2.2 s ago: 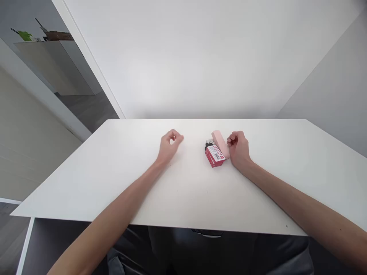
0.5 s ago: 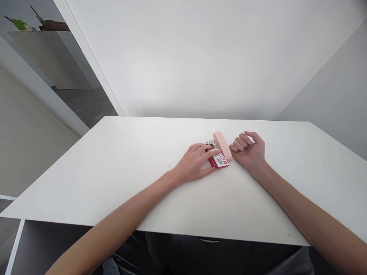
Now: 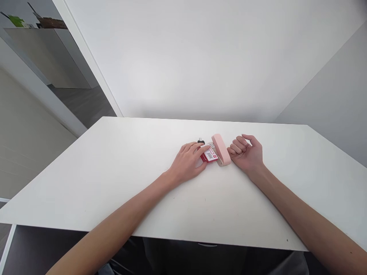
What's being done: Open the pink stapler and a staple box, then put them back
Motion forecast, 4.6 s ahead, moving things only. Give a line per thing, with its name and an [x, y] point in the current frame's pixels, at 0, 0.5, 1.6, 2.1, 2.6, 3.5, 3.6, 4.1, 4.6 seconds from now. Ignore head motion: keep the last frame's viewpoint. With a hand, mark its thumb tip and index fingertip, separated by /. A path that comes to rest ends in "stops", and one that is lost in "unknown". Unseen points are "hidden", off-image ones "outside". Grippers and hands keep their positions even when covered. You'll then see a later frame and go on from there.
pink stapler: [221, 149] [221, 149] [221, 149] [221, 149] [221, 149] [221, 149] [221, 149] [209, 146] [208, 149]
red and white staple box: [210, 154] [194, 144] [126, 153] [119, 157] [110, 164] stops
red and white staple box: [208, 160] [193, 151] [123, 159] stops
red and white staple box: [209, 157] [194, 148] [135, 149] [134, 149] [145, 150] [141, 152] [141, 152] stops
black binder clip: [201, 142] [186, 135] [144, 143] stops
left hand: [206, 161]/[211, 148] [193, 152]/[194, 139] [123, 162]/[124, 149] [139, 160]/[133, 140] [151, 155]/[153, 144] [161, 149]/[157, 140] [159, 149]/[155, 139] [193, 154]/[196, 140] [200, 155]/[198, 157]
right hand: [241, 136]/[248, 146] [237, 135]/[244, 144] [231, 137]/[239, 146] [231, 137]/[238, 147] [229, 137]/[237, 147] [230, 137]/[238, 147] [229, 138]/[237, 149] [209, 156]/[212, 139] [211, 158]/[206, 147]

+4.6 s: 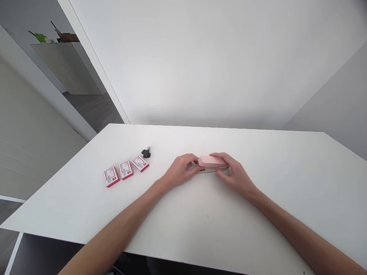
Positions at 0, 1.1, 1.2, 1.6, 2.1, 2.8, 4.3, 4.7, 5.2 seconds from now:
pink stapler: [212, 162] [212, 166] [212, 166] [212, 167] [210, 169] [210, 170] [207, 160] [208, 159] [196, 154]
silver strip of staples: hidden hidden hidden hidden hidden hidden [211, 175] [221, 161] hidden
left hand: [203, 167]/[202, 169] [209, 177]/[211, 173] [209, 178]/[211, 174] [209, 178]/[210, 174] [208, 175]/[210, 176] [203, 161]/[201, 164] [213, 172]/[208, 166] [212, 173]/[208, 170] [214, 183]/[218, 178]
right hand: [216, 170]/[210, 158] [213, 168]/[207, 159] [213, 169]/[207, 159] [213, 169]/[207, 160] [211, 172]/[204, 161] [212, 173]/[206, 163] [211, 176]/[204, 167] [217, 164]/[217, 159] [225, 154]/[223, 153]

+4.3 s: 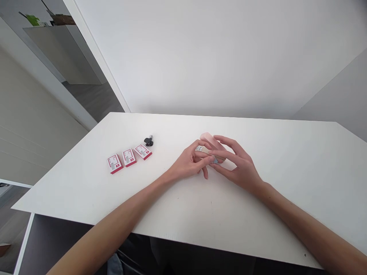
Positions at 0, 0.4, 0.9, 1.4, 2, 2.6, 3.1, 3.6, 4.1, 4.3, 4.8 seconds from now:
pink stapler: [211, 146] [212, 146] [199, 141] [184, 131] [159, 126] [158, 127] [160, 132] stops
red and white staple box: [143, 151] [143, 151] [143, 151] [143, 151] [143, 151] [143, 151] [143, 151] [143, 151] [143, 151] [143, 152] [163, 159]
silver strip of staples: [214, 161] [226, 147] hidden hidden hidden hidden hidden hidden hidden hidden hidden
left hand: [217, 158]/[212, 152] [216, 160]/[211, 157] [217, 170]/[222, 165] [198, 151]/[200, 148] [173, 141]/[179, 136] [169, 142]/[177, 137] [191, 153]/[196, 155] [186, 153]/[190, 152] [157, 162]/[154, 151] [153, 165]/[146, 150] [168, 170]/[166, 154]
right hand: [214, 163]/[208, 153] [222, 151]/[222, 146] [230, 140]/[227, 140] [231, 140]/[227, 140] [233, 139]/[229, 141] [234, 139]/[229, 141] [231, 141]/[226, 142] [230, 142]/[225, 144] stops

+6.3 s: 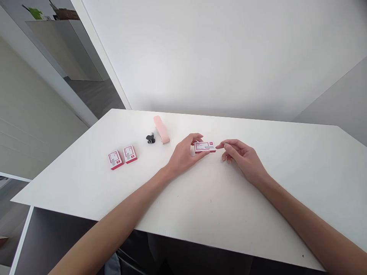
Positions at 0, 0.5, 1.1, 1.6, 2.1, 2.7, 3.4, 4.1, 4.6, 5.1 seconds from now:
red and white staple box: [205, 147] [205, 148] [205, 148] [206, 149] [207, 150] [210, 162] [218, 165] [220, 169] stops
left hand: [209, 152]/[203, 138] [210, 153]/[203, 139] [210, 154]/[204, 139] [211, 155]/[204, 139] [212, 157]/[205, 140] [213, 160]/[208, 144] [203, 153]/[208, 145] [206, 156]/[211, 147] [209, 155]/[213, 149] [210, 161]/[216, 153]
right hand: [226, 144]/[221, 146] [225, 144]/[220, 147] [225, 145]/[220, 147] [225, 146]/[220, 148] [223, 147]/[219, 150] [223, 145]/[222, 146] [215, 157]/[211, 151] [214, 157]/[210, 157] stops

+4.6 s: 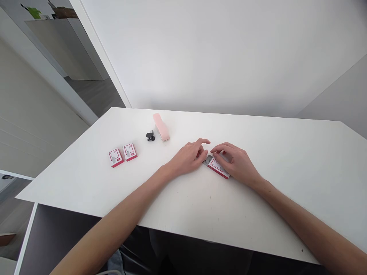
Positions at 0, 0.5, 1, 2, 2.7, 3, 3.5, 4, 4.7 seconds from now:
red and white staple box: [218, 167] [219, 168] [220, 169] [181, 155] [149, 152] [143, 148] stops
left hand: [208, 152]/[212, 146] [210, 158]/[216, 150] [211, 159]/[220, 150] [181, 163]/[179, 151] [156, 156]/[154, 142] [146, 155]/[146, 141] [182, 164]/[181, 168] [183, 166]/[175, 170] [183, 157]/[180, 156]
right hand: [215, 153]/[211, 155] [216, 154]/[210, 154] [217, 154]/[211, 154] [225, 149]/[219, 150] [223, 151]/[217, 151] stops

